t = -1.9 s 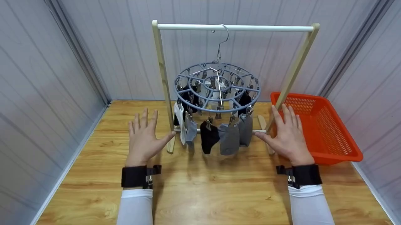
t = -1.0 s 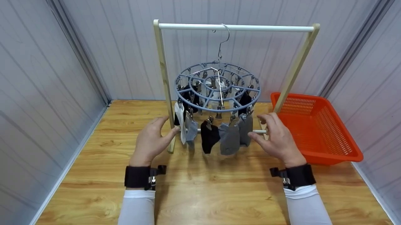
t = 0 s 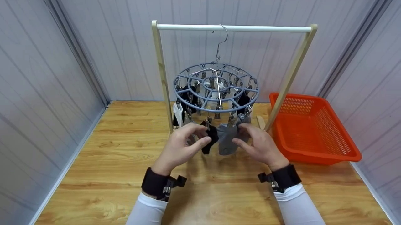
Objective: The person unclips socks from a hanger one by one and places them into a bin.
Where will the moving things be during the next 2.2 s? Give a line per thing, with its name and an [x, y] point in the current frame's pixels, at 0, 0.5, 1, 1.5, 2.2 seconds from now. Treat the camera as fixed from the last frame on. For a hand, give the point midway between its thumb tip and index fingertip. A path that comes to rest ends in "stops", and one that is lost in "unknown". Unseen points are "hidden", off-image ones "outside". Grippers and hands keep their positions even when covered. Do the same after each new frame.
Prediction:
gray ankle sock: [227, 140] [225, 141] [221, 143] [216, 146] [215, 150]
left hand: [206, 134] [215, 134] [214, 131] [213, 127] [210, 123]
right hand: [234, 133] [229, 134] [223, 139] [218, 140] [215, 143]

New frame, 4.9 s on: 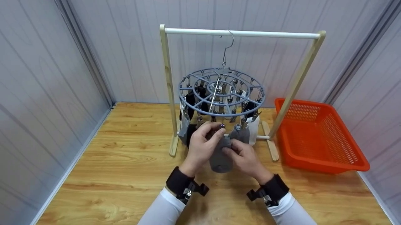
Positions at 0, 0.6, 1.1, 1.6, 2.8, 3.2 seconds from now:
gray ankle sock: [221, 155] [221, 156] [223, 156] [232, 152] [257, 142] [267, 140]
left hand: [222, 127] [221, 126] [219, 126] [218, 124] [213, 120] [208, 116]
right hand: [221, 146] [221, 147] [221, 150] [233, 148] [258, 134] [268, 130]

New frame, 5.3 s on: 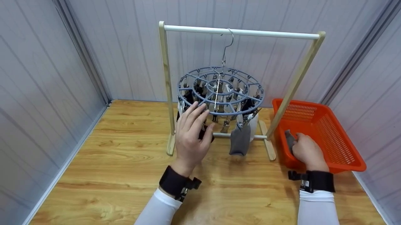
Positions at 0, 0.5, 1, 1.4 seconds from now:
right hand: [293, 136] [294, 130] [287, 122] unknown

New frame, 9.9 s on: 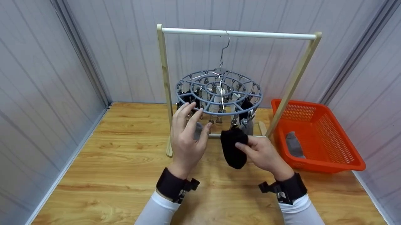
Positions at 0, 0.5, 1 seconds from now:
black ankle sock: [234, 148] [242, 147] [263, 138]
right hand: [232, 143] [240, 141] [263, 130]

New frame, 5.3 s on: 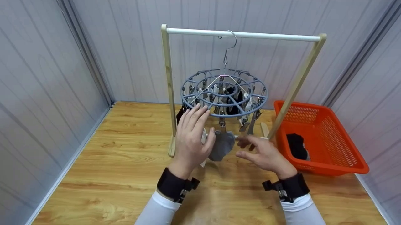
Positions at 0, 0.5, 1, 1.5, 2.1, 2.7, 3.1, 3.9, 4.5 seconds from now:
blue-gray ankle sock: [221, 145] [221, 145] [228, 145] [227, 148] [227, 150] [227, 152] [224, 154] [219, 153] [218, 153]
left hand: [209, 118] [212, 119] [215, 121] [216, 121] [220, 128] [224, 127] [222, 126] stops
right hand: [234, 146] [226, 147] [222, 145] [223, 147] [224, 148] [224, 148] [222, 148] [219, 151] [218, 153]

